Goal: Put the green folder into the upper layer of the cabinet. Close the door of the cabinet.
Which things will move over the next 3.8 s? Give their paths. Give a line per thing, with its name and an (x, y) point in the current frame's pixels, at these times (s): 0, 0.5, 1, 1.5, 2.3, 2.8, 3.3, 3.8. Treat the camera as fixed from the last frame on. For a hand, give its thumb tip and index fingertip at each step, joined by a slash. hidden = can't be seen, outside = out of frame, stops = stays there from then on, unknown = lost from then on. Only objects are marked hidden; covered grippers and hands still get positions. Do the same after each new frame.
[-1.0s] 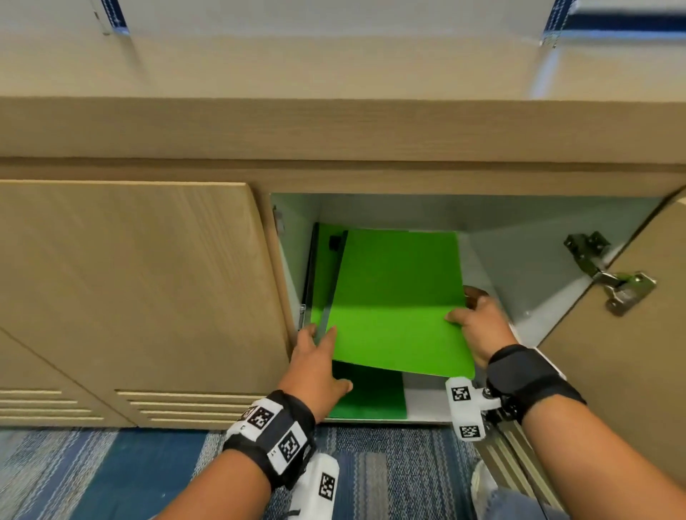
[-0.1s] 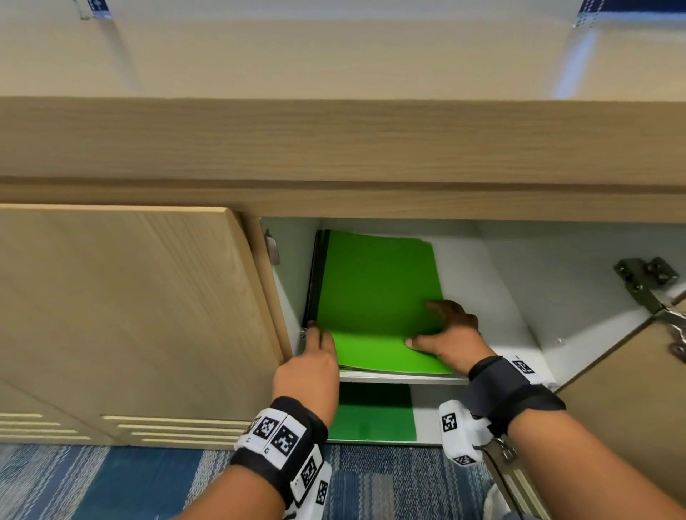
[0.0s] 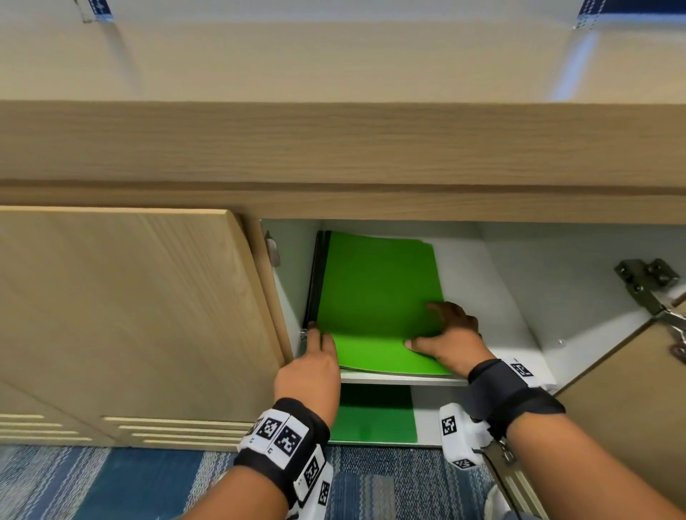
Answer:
bright green folder: (381, 303) (398, 318) (398, 318) (398, 318) (398, 318) (398, 318) hidden hidden
wooden cabinet door: (638, 410) (638, 410) (638, 410) outside outside (462, 508) (479, 443) (481, 461)
left hand: (313, 366)/(323, 330) (381, 394)/(383, 339) (615, 389)/(668, 229) (505, 241)/(509, 131) unknown
right hand: (406, 343)/(428, 305) (499, 361)/(512, 318) outside outside outside (554, 352)/(547, 314) (476, 254)/(500, 50) (474, 245)/(473, 102)

